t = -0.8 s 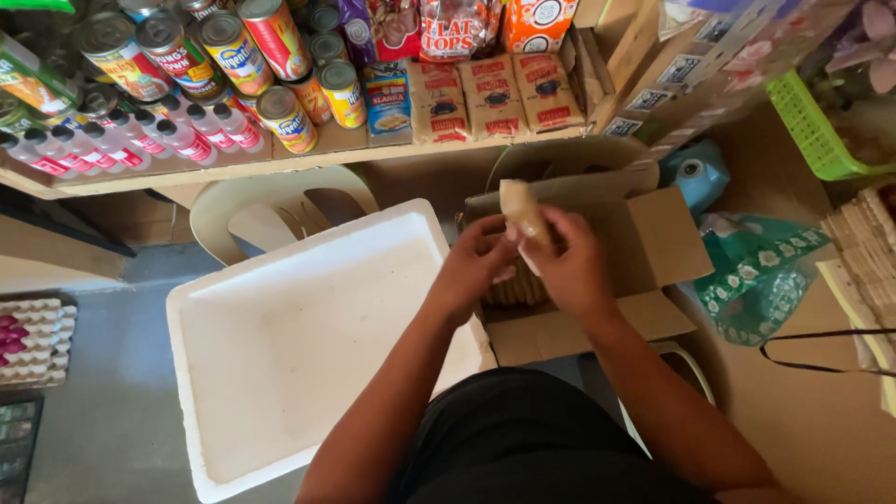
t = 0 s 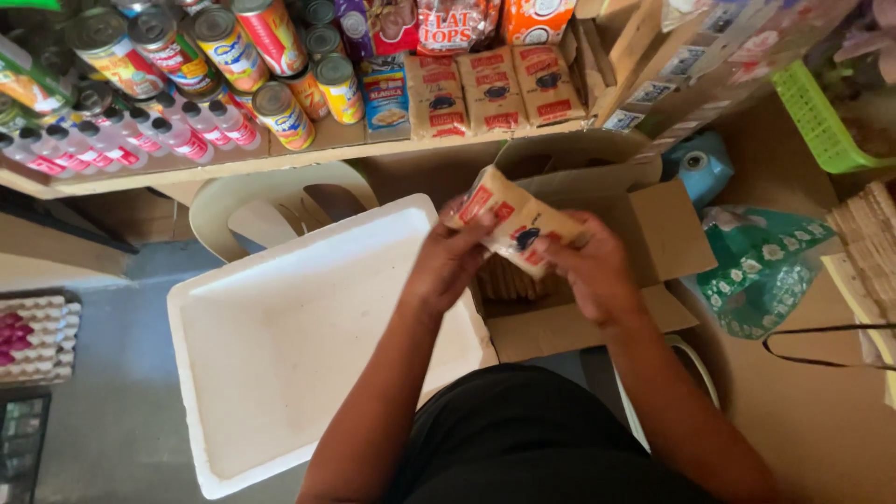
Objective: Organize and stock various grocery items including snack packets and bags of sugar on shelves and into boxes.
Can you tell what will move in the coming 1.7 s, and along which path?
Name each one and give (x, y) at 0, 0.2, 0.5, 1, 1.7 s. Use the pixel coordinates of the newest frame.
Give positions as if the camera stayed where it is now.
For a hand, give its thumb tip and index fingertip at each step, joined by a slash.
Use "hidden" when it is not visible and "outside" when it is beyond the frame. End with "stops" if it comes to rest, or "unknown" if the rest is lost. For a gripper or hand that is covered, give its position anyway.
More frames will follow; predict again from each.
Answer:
tan sugar packet with red label: (517, 224) (530, 230) (529, 256) (511, 244) (534, 187)
left hand: (482, 216)/(484, 203) (471, 232)/(483, 221) (535, 265)/(528, 223) (500, 218)/(499, 206) (515, 187)/(504, 158)
right hand: (547, 242)/(555, 219) (568, 233)/(583, 194) (535, 239)/(537, 221) (532, 236)/(526, 217) (554, 168)/(556, 160)

